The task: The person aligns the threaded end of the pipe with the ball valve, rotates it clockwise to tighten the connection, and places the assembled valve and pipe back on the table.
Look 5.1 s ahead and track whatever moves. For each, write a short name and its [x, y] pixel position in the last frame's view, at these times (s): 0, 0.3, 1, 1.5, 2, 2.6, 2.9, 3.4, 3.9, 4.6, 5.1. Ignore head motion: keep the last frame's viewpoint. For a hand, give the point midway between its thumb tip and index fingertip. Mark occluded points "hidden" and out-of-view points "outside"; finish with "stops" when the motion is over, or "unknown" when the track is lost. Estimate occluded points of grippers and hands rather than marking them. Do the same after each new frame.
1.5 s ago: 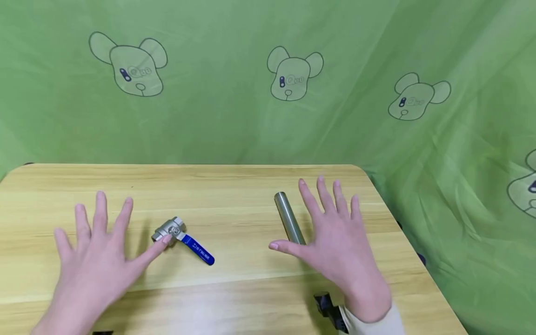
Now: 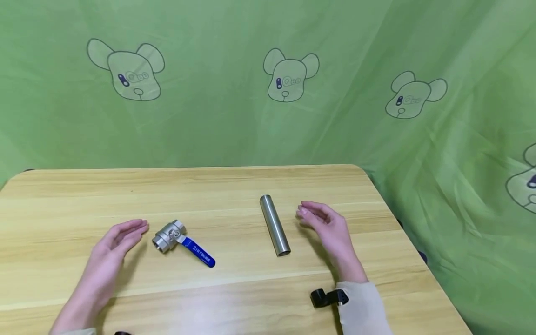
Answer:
steel ball valve with blue handle: [173, 236] [173, 236] [174, 235] [172, 237] [171, 236] [172, 235] [173, 236] [173, 234] [175, 229] [193, 232] [194, 234]
threaded steel pipe: [275, 225] [275, 225] [283, 222] [278, 223] [278, 225] [280, 225] [277, 219] [278, 219] [270, 219] [249, 226] [247, 230]
left hand: [156, 225] [158, 226] [186, 236] [185, 233] [185, 236] [186, 233] [186, 235] [186, 232] [188, 230] [204, 232] [206, 232]
right hand: [315, 206] [314, 210] [297, 235] [297, 232] [298, 236] [300, 236] [302, 225] [309, 214] [302, 213] [287, 215] [283, 218]

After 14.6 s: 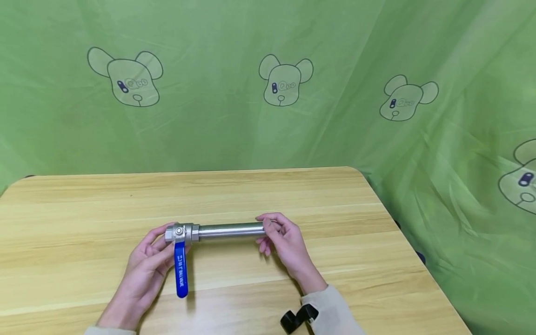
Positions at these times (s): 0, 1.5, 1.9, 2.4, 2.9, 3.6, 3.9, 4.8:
right hand: [273, 220] [271, 230] [272, 227] [275, 229] [268, 233] [269, 224] stops

